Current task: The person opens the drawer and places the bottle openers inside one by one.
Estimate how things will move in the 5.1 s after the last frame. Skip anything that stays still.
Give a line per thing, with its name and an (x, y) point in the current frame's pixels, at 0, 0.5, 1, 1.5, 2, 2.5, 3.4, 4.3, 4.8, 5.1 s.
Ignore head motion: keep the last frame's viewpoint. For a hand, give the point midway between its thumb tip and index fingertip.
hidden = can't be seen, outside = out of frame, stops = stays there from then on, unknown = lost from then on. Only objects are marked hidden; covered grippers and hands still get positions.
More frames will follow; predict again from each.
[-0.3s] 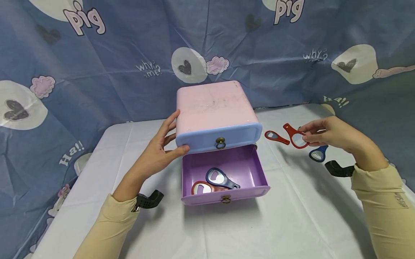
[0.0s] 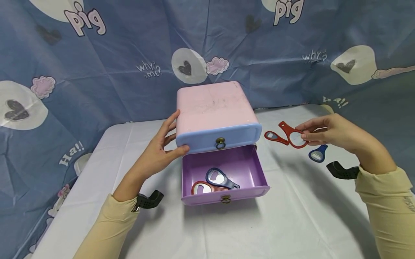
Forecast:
large red bottle opener: (293, 135) (293, 141) (285, 150) (275, 156) (266, 158) (251, 164) (242, 170) (237, 170) stops
right hand: (293, 134) (295, 139) (285, 147) (277, 153) (266, 156) (250, 161) (239, 169) (238, 167) (236, 170) (234, 184)

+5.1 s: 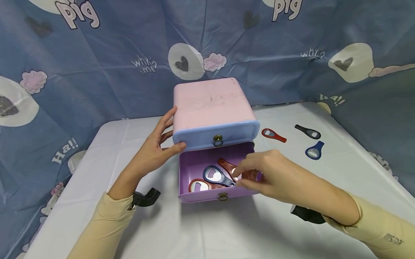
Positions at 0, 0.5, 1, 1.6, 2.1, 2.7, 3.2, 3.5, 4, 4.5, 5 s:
purple middle drawer: (221, 176) (221, 176) (221, 176) (221, 175) (221, 174) (221, 165) (219, 161) (219, 158) (219, 155) stops
right hand: (232, 182) (223, 217) (220, 217) (221, 211) (224, 206) (222, 187) (218, 175) (216, 171) (215, 169) (219, 175) (218, 185)

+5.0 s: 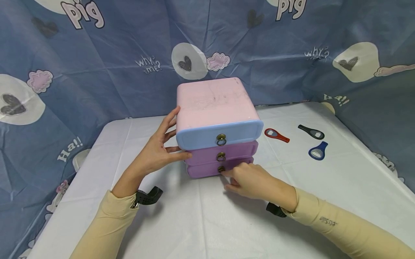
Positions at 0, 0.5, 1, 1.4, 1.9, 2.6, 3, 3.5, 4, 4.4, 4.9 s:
purple bottom drawer: (220, 169) (220, 170) (220, 170) (220, 170) (220, 172) (221, 178) (222, 183) (222, 187) stops
right hand: (220, 184) (219, 183) (224, 177) (222, 177) (221, 184) (223, 200) (224, 213) (226, 223) (226, 227) (225, 229) (233, 204)

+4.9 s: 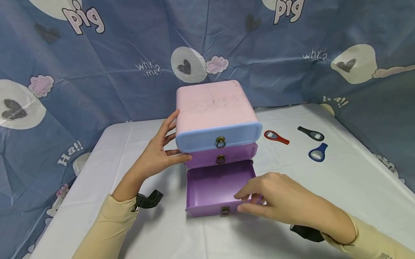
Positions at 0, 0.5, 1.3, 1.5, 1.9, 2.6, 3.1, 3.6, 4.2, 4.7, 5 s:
small red bottle opener: (276, 137) (276, 137) (276, 137) (276, 137) (276, 137) (276, 137) (276, 137) (277, 140) (281, 140) (282, 144) (279, 149)
right hand: (233, 206) (262, 154) (270, 123) (269, 123) (269, 127) (268, 134) (268, 135) (271, 137) (275, 136) (276, 140) (274, 146)

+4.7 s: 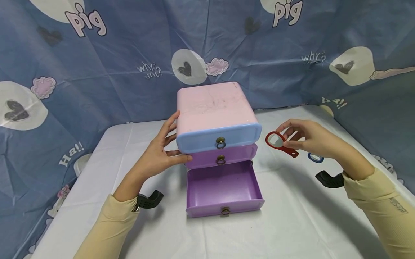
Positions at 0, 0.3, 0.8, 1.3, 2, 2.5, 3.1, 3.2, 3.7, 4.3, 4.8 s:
small red bottle opener: (281, 144) (278, 149) (272, 158) (258, 166) (228, 182) (214, 191) (210, 196) (210, 197) (208, 201) stops
right hand: (276, 141) (274, 147) (266, 154) (252, 162) (220, 177) (204, 187) (202, 194) (202, 195) (205, 195) (214, 186) (237, 169)

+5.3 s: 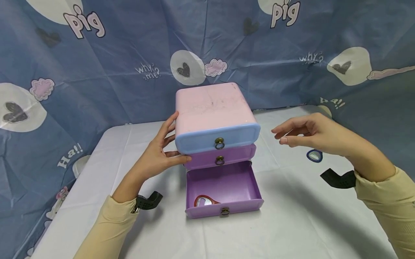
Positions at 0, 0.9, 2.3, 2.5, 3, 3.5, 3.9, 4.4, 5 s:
small blue bottle opener: (315, 155) (315, 155) (315, 153) (315, 153) (315, 154) (310, 155) (298, 161) (291, 170) (288, 174)
right hand: (274, 140) (302, 129) (307, 147) (308, 150) (309, 155) (303, 157) (291, 163) (282, 169) (281, 170)

